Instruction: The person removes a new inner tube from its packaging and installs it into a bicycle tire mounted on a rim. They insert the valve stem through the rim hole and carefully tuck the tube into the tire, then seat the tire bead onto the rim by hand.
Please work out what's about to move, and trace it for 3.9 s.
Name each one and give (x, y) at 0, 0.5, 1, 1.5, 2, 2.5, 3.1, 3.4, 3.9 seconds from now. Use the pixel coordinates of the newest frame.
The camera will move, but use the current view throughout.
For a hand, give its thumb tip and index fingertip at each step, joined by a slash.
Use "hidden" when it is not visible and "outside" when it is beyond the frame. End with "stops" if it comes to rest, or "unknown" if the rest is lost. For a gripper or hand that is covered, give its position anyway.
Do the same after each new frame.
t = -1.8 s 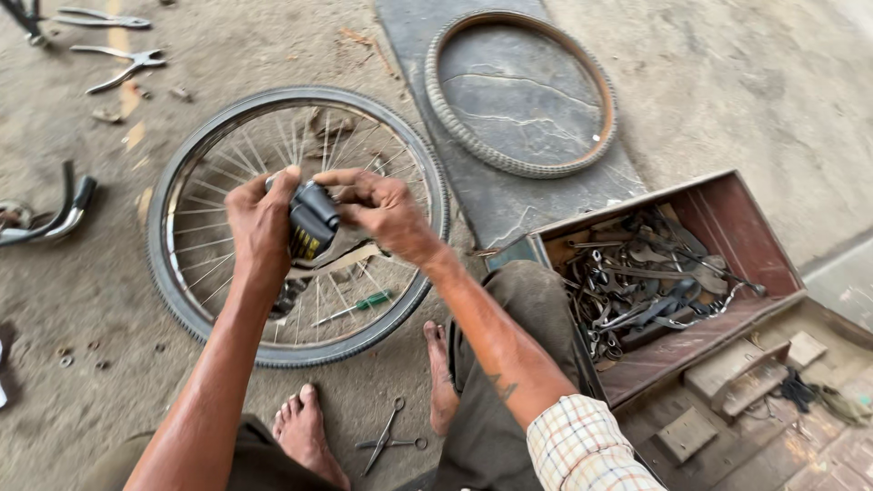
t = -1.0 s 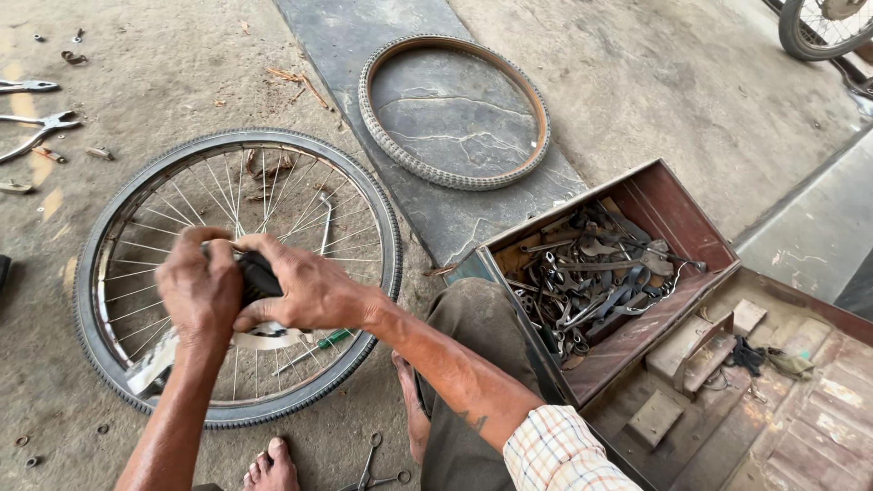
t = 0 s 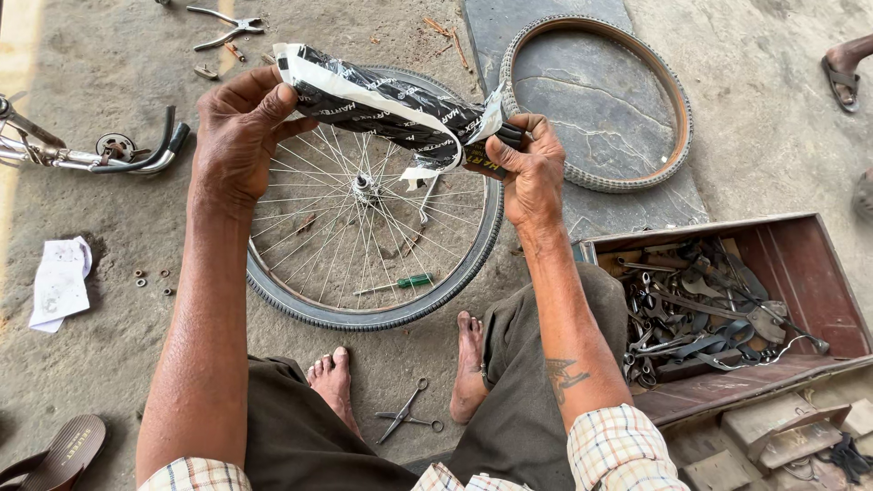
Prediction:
black rubber inner tube: (409, 120) (405, 125) (360, 149) (577, 141) (530, 142) (371, 165) (359, 203) (292, 188) (295, 175)
printed plastic tube wrapper: (375, 106) (363, 111) (196, 131) (130, 298) (88, 331) (39, 369) stops
small black tie band: hidden hidden (353, 142) hidden hidden hidden (377, 203) (446, 208) hidden
left hand: (290, 91)/(294, 76) (262, 69)/(257, 70) (60, 109)/(40, 127) (3, 229)/outside outside (385, 227)/(346, 133) (362, 225)/(363, 176) (319, 206)/(286, 174) (296, 122)/(288, 136)
right hand: (492, 137)/(507, 121) (476, 137)/(492, 125) (470, 148)/(485, 135) (608, 137)/(625, 123) (565, 132)/(580, 118) (433, 161)/(446, 137) (421, 181)/(409, 168) (459, 195)/(455, 171) (403, 215)/(394, 214)

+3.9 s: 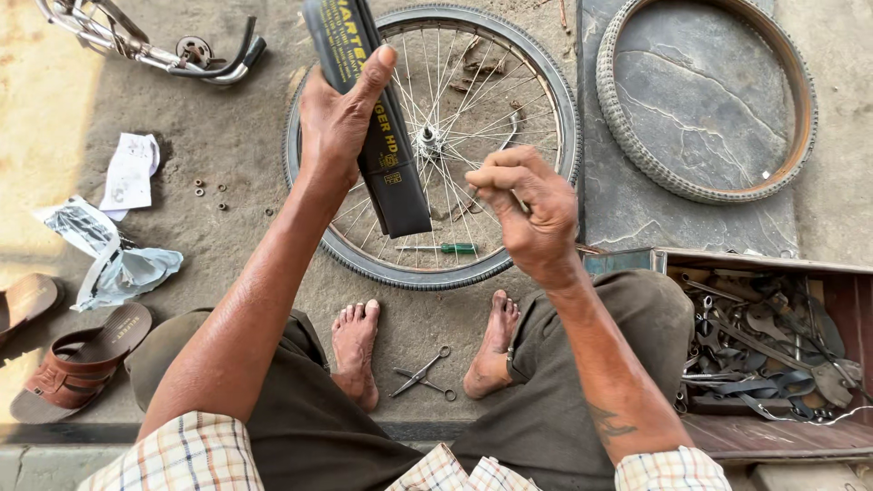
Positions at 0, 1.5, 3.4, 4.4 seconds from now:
black rubber inner tube: (371, 116) (372, 127) (309, 110) (415, 117)
left hand: (386, 56)/(371, 71) (382, 69)/(361, 68) (219, 9)/(243, 25) (229, 15)/(199, 7)
right hand: (479, 184)/(471, 181) (398, 228)/(405, 221) (513, 130)/(509, 120) (454, 160)/(445, 164)

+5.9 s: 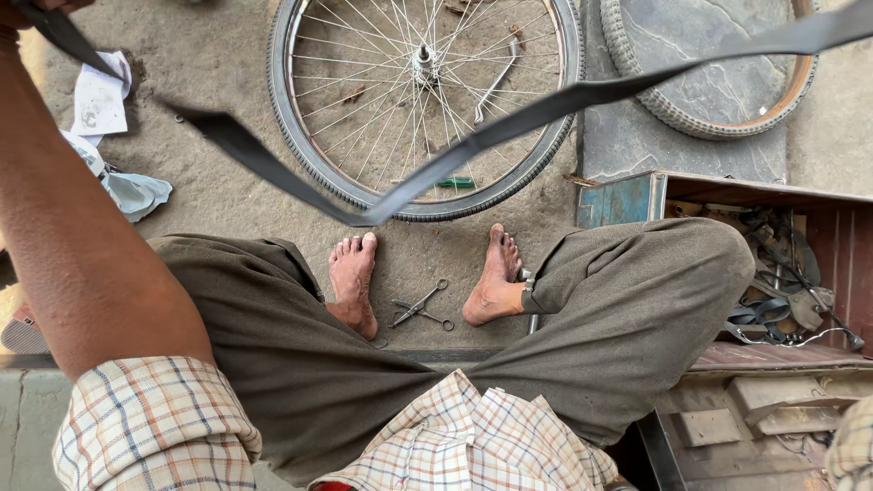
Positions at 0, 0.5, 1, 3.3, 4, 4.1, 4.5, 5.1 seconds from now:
black rubber inner tube: hidden (465, 184) hidden (419, 138) (426, 181) (418, 181) (421, 180) (421, 203)

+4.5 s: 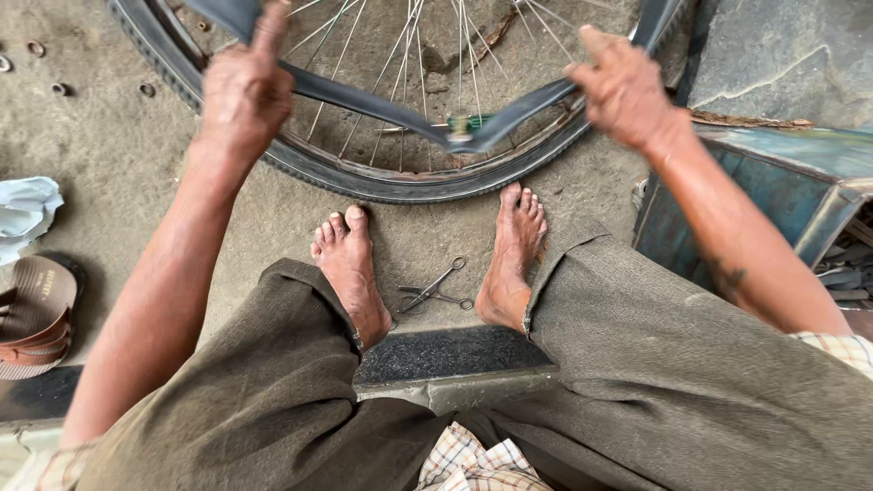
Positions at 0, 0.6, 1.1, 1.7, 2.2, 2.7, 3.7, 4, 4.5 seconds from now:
black rubber inner tube: (423, 127) (425, 170) (451, 173) (446, 175) (449, 174) (372, 169) stops
left hand: (256, 61)/(265, 3) (379, 142)/(373, 120) (416, 191)/(444, 169) (427, 196)/(466, 171) (431, 189)/(468, 172) stops
right hand: (589, 80)/(572, 74) (571, 132)/(551, 117) (572, 144)/(573, 123) (440, 154)/(431, 120) (461, 170)/(437, 142) (452, 163)/(449, 142) (452, 162)/(447, 140) (452, 160)/(447, 134) (454, 164)/(441, 142)

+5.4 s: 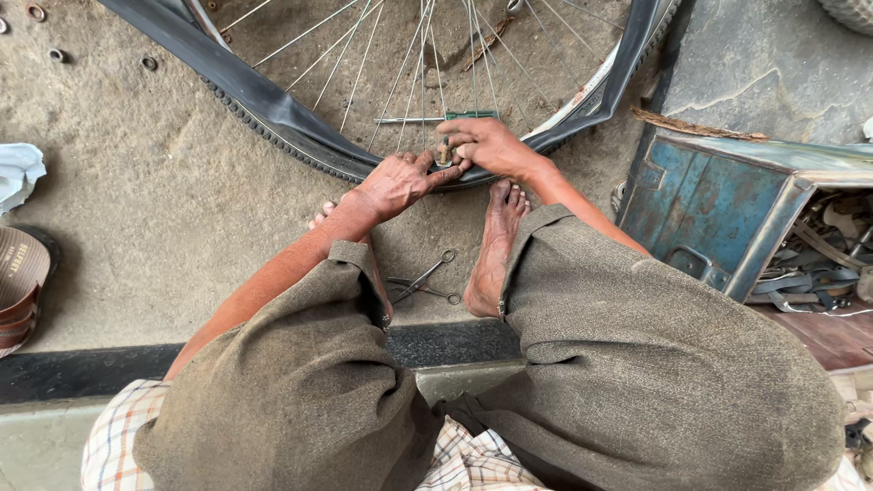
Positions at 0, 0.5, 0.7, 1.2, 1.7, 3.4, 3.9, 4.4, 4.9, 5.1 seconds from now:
black rubber inner tube: (366, 158) (415, 167) (428, 135) (433, 145) (451, 73) (419, 82) (415, 90) (392, 68) outside outside
spoked bicycle wheel with tire: (431, 16) (431, 16) (431, 16) outside outside outside outside outside outside outside
left hand: (421, 181)/(461, 164) (333, 160)/(325, 129) (209, 116)/(222, 120) (222, 38)/(201, 34) outside outside (392, 95)/(404, 137) (344, 32)/(310, 65) outside outside
right hand: (450, 151)/(439, 130) (503, 118)/(508, 106) (613, 80)/(652, 49) (612, 86)/(631, 73) (627, 17)/(631, 7) outside (443, 68)/(451, 60) (438, 63)/(442, 42) outside outside

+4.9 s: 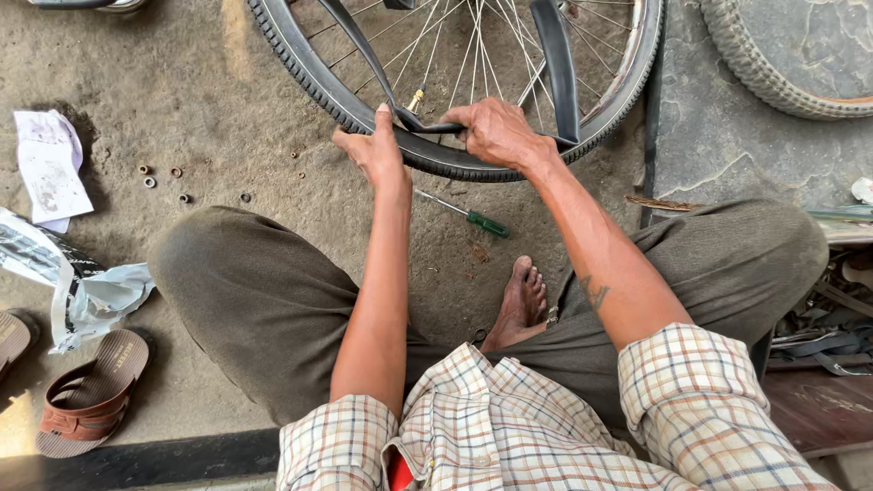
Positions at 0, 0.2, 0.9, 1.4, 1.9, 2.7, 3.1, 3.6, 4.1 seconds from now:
black rubber inner tube: (416, 128) (420, 131) (415, 100) (412, 108) (405, 110) (406, 106) (404, 105) (411, 111) (402, 108)
left hand: (374, 96)/(328, 110) (375, 92)/(367, 118) (431, 113)/(430, 111) (425, 115)/(417, 114) (418, 120)/(413, 117) (420, 121)/(417, 120) (417, 119)/(415, 119) (424, 122)/(414, 123) (411, 119)/(410, 134)
right hand: (466, 127)/(441, 127) (472, 130)/(444, 126) (456, 94)/(459, 125) (439, 109)/(448, 132) (440, 111)/(443, 130) (432, 118)/(438, 125) (437, 108)/(447, 128) (439, 148)/(437, 158) (431, 138)/(432, 142)

